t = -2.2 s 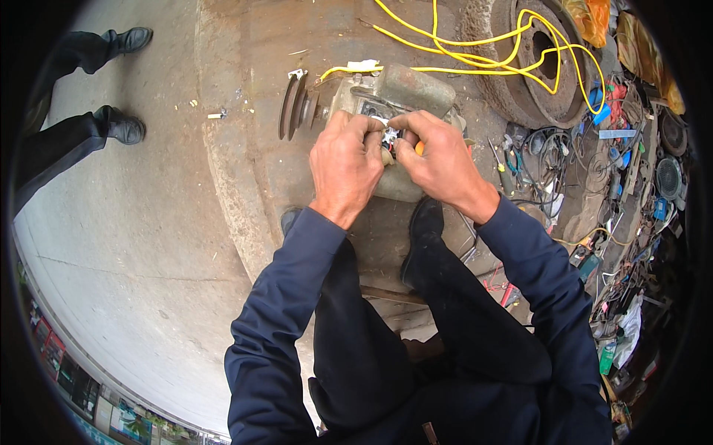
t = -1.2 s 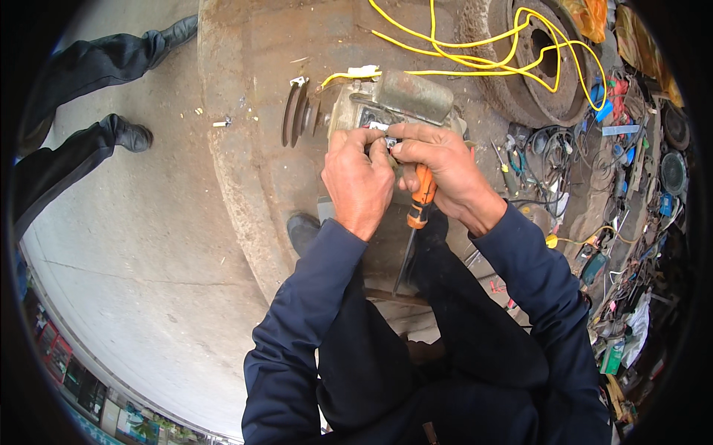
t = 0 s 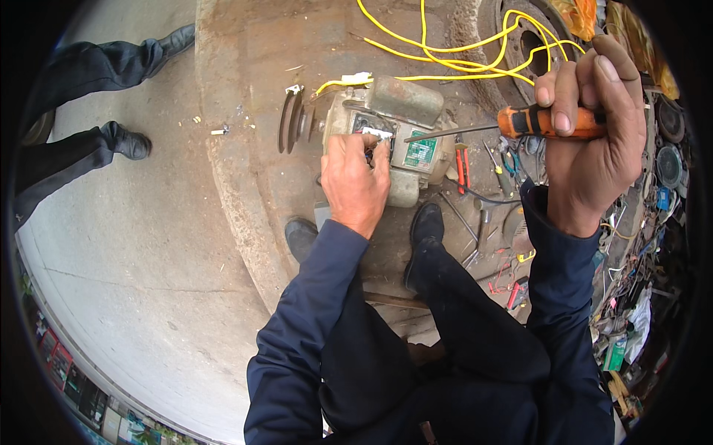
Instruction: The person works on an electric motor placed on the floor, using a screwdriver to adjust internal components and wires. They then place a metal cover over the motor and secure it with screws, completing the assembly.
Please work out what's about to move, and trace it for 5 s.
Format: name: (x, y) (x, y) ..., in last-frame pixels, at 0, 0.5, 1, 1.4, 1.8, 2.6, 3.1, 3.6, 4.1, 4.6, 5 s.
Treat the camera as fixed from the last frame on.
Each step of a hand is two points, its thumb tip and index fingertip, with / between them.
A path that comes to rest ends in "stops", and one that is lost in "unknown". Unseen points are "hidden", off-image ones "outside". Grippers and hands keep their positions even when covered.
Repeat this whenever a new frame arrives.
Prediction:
orange and black screwdriver: (513, 122) (517, 129) (457, 128) (433, 123) (425, 116) (436, 154) (418, 165) (437, 152) (438, 137) (443, 148) (449, 150)
right hand: (615, 79)/(589, 29) (612, 87)/(591, 35) (541, 67)/(513, 18) (517, 42)/(482, 4) (490, 16)/(474, 0) (473, 170)/(493, 131) (450, 170)/(474, 126) (450, 152)/(481, 101) (471, 141)/(470, 85) (450, 156)/(475, 111) (465, 148)/(468, 105)

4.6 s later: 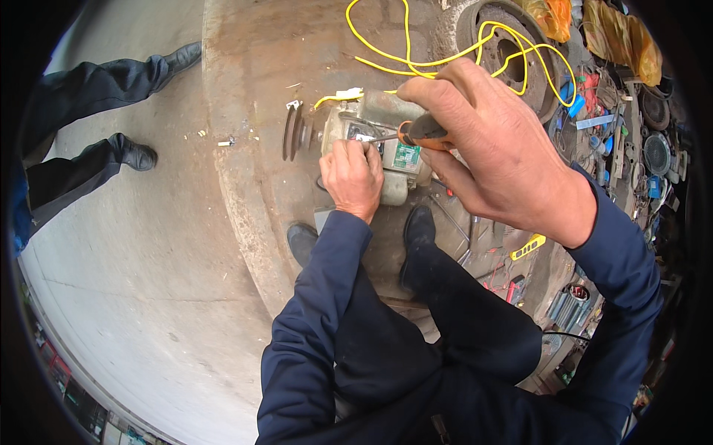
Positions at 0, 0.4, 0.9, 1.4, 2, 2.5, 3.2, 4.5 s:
orange and black screwdriver: (410, 132) (426, 137) (438, 121) (525, 178) (491, 267) stops
black power cable: hidden hidden hidden (475, 195) (426, 196) (444, 170) (408, 102) (408, 100)
left hand: (368, 147)/(363, 151) (365, 145)/(363, 150) (368, 150)/(359, 152) (347, 170)/(334, 157) (329, 217)/(328, 215) (370, 147)/(375, 145) (364, 100)/(349, 89) (291, 138)/(292, 137)
right hand: (421, 144)/(434, 106) (434, 138)/(430, 104) (415, 129)/(411, 97) (525, 181)/(530, 173) (429, 214)/(428, 208) (488, 191)/(491, 185) (439, 48)/(445, 41) (491, 226)/(499, 222)

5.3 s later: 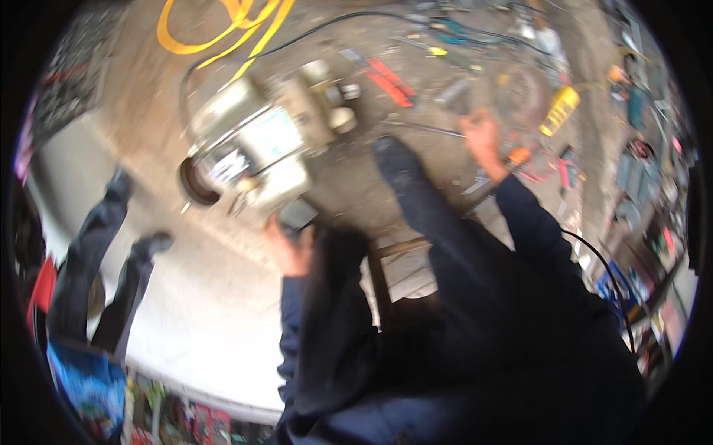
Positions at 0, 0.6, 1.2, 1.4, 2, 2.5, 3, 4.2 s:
grey square metal cover: (296, 216) (274, 232) (203, 210) (209, 200) (230, 140) (239, 142) (242, 153) (239, 164)
left hand: (310, 229)/(276, 211) (295, 242)/(259, 218) (249, 219)/(199, 174) (251, 211)/(202, 164) (265, 182)/(253, 181) (270, 181)/(255, 183) (273, 182)/(249, 182) (267, 181)/(251, 178)
right hand: (458, 116)/(469, 118) (352, 95)/(379, 98) (214, 190)/(236, 169) (223, 178)/(242, 157) (249, 118)/(259, 117) (255, 130)/(270, 108) (259, 142)/(269, 117) (253, 154)/(259, 121)

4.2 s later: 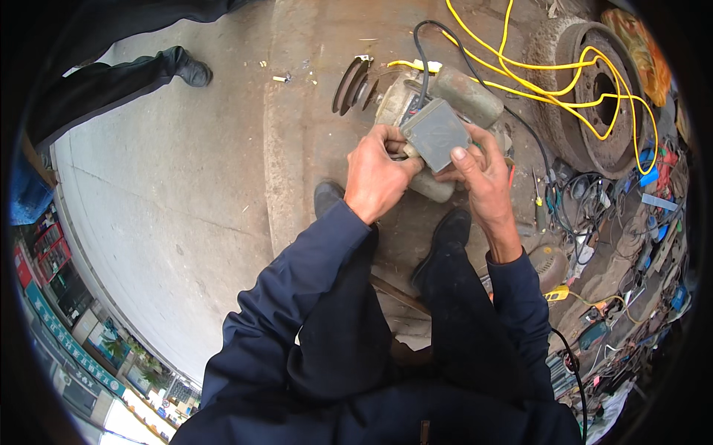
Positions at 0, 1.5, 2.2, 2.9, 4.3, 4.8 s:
black power cable: (496, 99) (496, 99) (485, 93) (479, 98) stops
grey square metal cover: (437, 135) (418, 133) (419, 140) (419, 132) (409, 129) (406, 127)
left hand: (419, 161)/(401, 142) (410, 153)/(400, 136) (410, 159)/(399, 135) (409, 149)/(387, 133) (393, 128)/(378, 132) (393, 126)/(376, 117)
right hand: (458, 146)/(459, 126) (442, 128)/(443, 110) (430, 95)/(418, 75) (444, 103)/(437, 94) (434, 133)/(445, 128) (426, 138)/(438, 146)

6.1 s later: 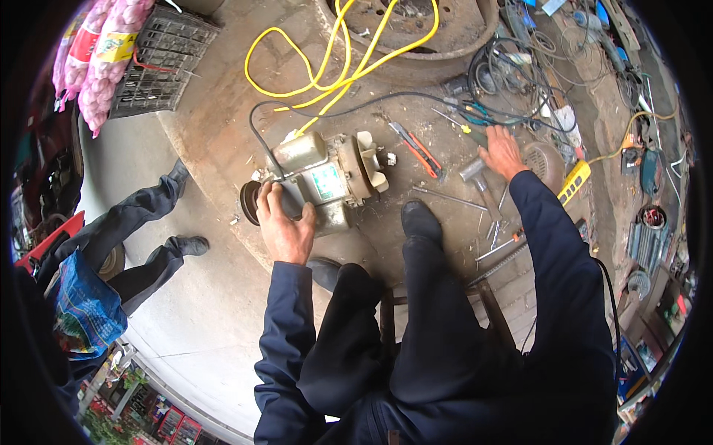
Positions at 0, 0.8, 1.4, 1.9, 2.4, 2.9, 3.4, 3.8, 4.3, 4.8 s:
grey square metal cover: (290, 198) (298, 194) (302, 191) (302, 191) (302, 191) (298, 196) (287, 201) (281, 202) stops
dark green and yellow screwdriver: (467, 129) (411, 93) (287, 174) (281, 177) (261, 190) (263, 211) (238, 218) (221, 222) (217, 220) (227, 220)
left hand: (306, 206)/(277, 185) (310, 203)/(282, 181) (313, 202)/(284, 178) (313, 202)/(283, 177) (314, 202)/(285, 179) (311, 202)/(280, 176) (298, 208)/(274, 181) (290, 210)/(265, 187) stops
right hand: (483, 147)/(487, 134) (451, 106)/(455, 78) (320, 167)/(303, 142) (312, 169)/(294, 146) (286, 185)/(255, 176) (236, 256)/(235, 248) (204, 266)/(205, 247) (191, 271)/(189, 248) (188, 263)/(183, 238) (197, 272)/(193, 246)

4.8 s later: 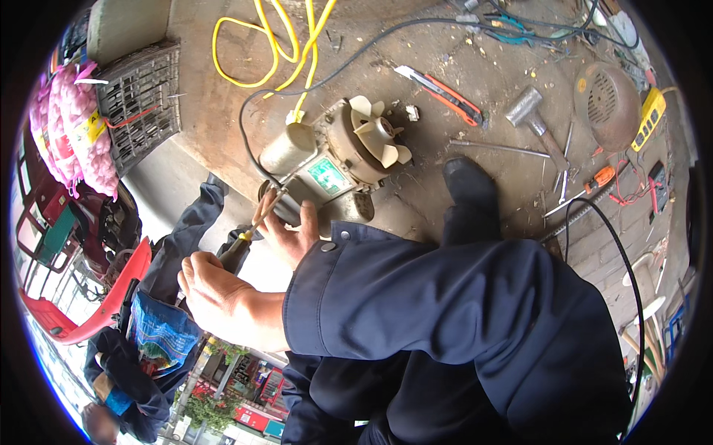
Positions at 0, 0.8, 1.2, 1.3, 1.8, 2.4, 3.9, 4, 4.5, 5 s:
grey square metal cover: (292, 201) (301, 195) (312, 181) (315, 177) (311, 168) stops
dark green and yellow screwdriver: (242, 240) (241, 237) (234, 239) (232, 239) (223, 241) (242, 213) (237, 205) (229, 226) (229, 232) (241, 209)
left hand: (305, 202)/(267, 189) (319, 199)/(281, 184) (334, 185)/(301, 168) (331, 182)/(292, 166) (333, 174)/(284, 160) stops
right hand: (221, 304)/(213, 281) (230, 283)/(219, 260) (217, 247)/(204, 239) (229, 231)/(214, 221) (222, 239)/(195, 225) (245, 218)/(211, 189) (233, 207)/(208, 183) (222, 226)/(197, 205) (223, 232)/(193, 211) (237, 206)/(210, 189)

